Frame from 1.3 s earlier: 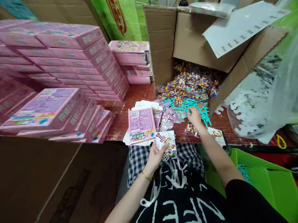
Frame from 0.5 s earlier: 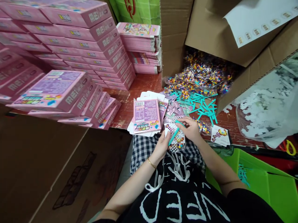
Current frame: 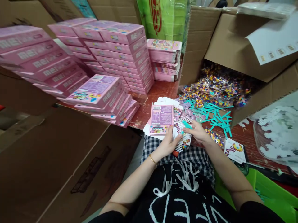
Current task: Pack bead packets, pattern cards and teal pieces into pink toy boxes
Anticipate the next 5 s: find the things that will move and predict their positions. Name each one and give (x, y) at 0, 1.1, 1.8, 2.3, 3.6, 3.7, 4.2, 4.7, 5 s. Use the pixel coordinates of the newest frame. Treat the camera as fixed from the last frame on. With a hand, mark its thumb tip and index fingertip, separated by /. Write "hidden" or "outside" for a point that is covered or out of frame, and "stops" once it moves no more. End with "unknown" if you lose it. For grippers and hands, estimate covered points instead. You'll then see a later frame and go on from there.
pink toy box: (162, 119) (179, 164) (179, 164) (178, 162) (184, 164) (181, 164) (179, 170) (181, 169) (184, 151)
pattern cards with bead packet: (182, 131) (194, 128) (190, 134) hidden hidden hidden hidden hidden hidden
teal plastic tool: (185, 127) (194, 127) (189, 136) (191, 141) hidden hidden hidden hidden hidden
left hand: (179, 135)/(177, 124) (178, 152)/(171, 146) (178, 154)/(175, 146) (177, 151)/(175, 145) (163, 179)/(151, 147) (168, 159)/(159, 140) (179, 152)/(170, 139) (179, 153)/(172, 142) (173, 160)/(165, 140)
right hand: (183, 129)/(183, 122) (197, 125)/(200, 117) (193, 132)/(195, 124) (184, 148)/(184, 147) (194, 182)/(210, 151) (191, 164)/(201, 140) (187, 153)/(186, 145) (189, 151)/(183, 145) (195, 138)/(194, 127)

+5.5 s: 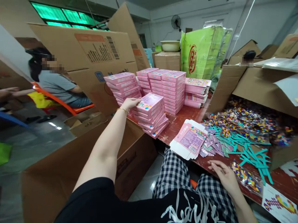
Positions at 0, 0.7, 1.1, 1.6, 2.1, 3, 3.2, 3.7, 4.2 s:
pink toy box: (190, 138) (189, 135) (204, 161) (208, 186) (207, 188) (217, 191) (205, 176) (199, 171) (190, 151)
colorful bead packet: (247, 177) (247, 177) (247, 177) (247, 177) (247, 177) (247, 177) (239, 166) (228, 159) hidden
left hand: (142, 93)/(138, 93) (190, 142)/(179, 125) (200, 164)/(198, 162) (210, 160)/(203, 154) (206, 160)/(203, 160) (207, 194)/(208, 167) (202, 187)/(198, 163) (198, 179)/(193, 161) (192, 159)/(185, 148)
right hand: (212, 166)/(210, 163) (190, 124)/(192, 125) (213, 149)/(225, 140) (223, 164)/(222, 158) (220, 162)/(216, 161) (235, 168)/(221, 166) (235, 170)/(237, 156) (227, 151)/(233, 148) (213, 143)/(215, 142)

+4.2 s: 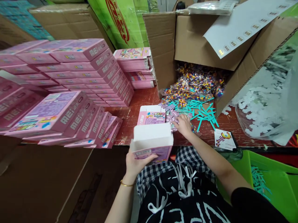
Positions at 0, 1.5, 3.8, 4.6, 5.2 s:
pink toy box: (153, 144) (150, 132) stops
colorful bead packet: hidden (189, 129) (189, 141) (181, 151) (176, 154)
white pattern card: hidden hidden (262, 113) (182, 139) (173, 137)
teal plastic tool: hidden hidden hidden (200, 125) (177, 131)
left hand: (154, 154)/(144, 146) (183, 142)/(180, 135) (187, 137)/(186, 136) (183, 142)/(179, 136) (172, 142)/(164, 131)
right hand: (173, 122)/(176, 120) (188, 125)/(193, 120) (253, 109)/(253, 110) (197, 120)/(201, 116) (174, 133)/(173, 124)

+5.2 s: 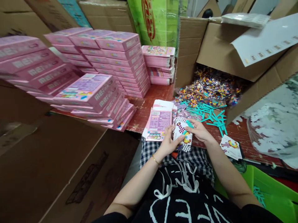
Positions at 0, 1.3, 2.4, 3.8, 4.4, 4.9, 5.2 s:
pink toy box: (160, 124) (177, 165) (178, 168) (76, 83) stops
pink toy box: (173, 112) (173, 112) (173, 112) (162, 120) (175, 147) (179, 156) (180, 157)
white pattern card: (183, 131) (170, 138) hidden hidden hidden hidden hidden
teal plastic tool: (188, 127) (179, 141) hidden hidden hidden hidden hidden
left hand: (181, 136)/(175, 125) (175, 155)/(167, 147) (171, 139)/(169, 139) (153, 129)/(148, 118) (166, 154)/(169, 150) (178, 137)/(175, 137) (173, 136)/(166, 128)
right hand: (185, 128)/(184, 120) (177, 141)/(176, 143) (182, 143)/(181, 138) (167, 110)/(169, 109) (169, 135)/(169, 132) (189, 135)/(185, 141) (186, 140)/(186, 138)

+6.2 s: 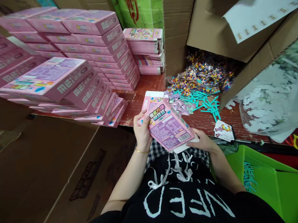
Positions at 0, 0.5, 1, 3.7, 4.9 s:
pink toy box: (167, 126) (177, 143) (168, 139) (148, 114) (148, 114)
colorful bead packet: hidden hidden hidden (179, 131) (169, 142)
white pattern card: hidden hidden hidden (234, 104) (168, 127)
small purple sachet: hidden (173, 117) (185, 103) hidden hidden
left hand: (149, 116)/(147, 117) (174, 152)/(165, 131) (170, 138)/(161, 124) (180, 126)/(178, 123) (169, 128)/(168, 124)
right hand: (189, 145)/(186, 130) (175, 116)/(176, 118) (187, 102)/(187, 103) (231, 97)/(231, 100) (202, 107)/(199, 107)

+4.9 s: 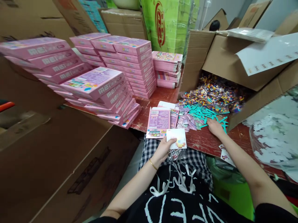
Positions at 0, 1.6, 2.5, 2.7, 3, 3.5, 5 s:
pink toy box: (158, 123) hidden (171, 163) (171, 166) (172, 166) (172, 171) (97, 80)
colorful bead packet: (175, 153) (165, 122) hidden hidden hidden hidden hidden
white pattern card: (176, 139) (169, 115) (175, 135) (176, 140) hidden hidden hidden
teal plastic tool: (205, 125) (170, 114) (167, 136) (166, 140) hidden hidden hidden
right hand: (210, 125)/(207, 125) (167, 112)/(170, 110) (170, 136)/(170, 130) (177, 137)/(173, 134) (178, 142)/(179, 144) (179, 150)/(184, 143) (127, 73)/(133, 76)

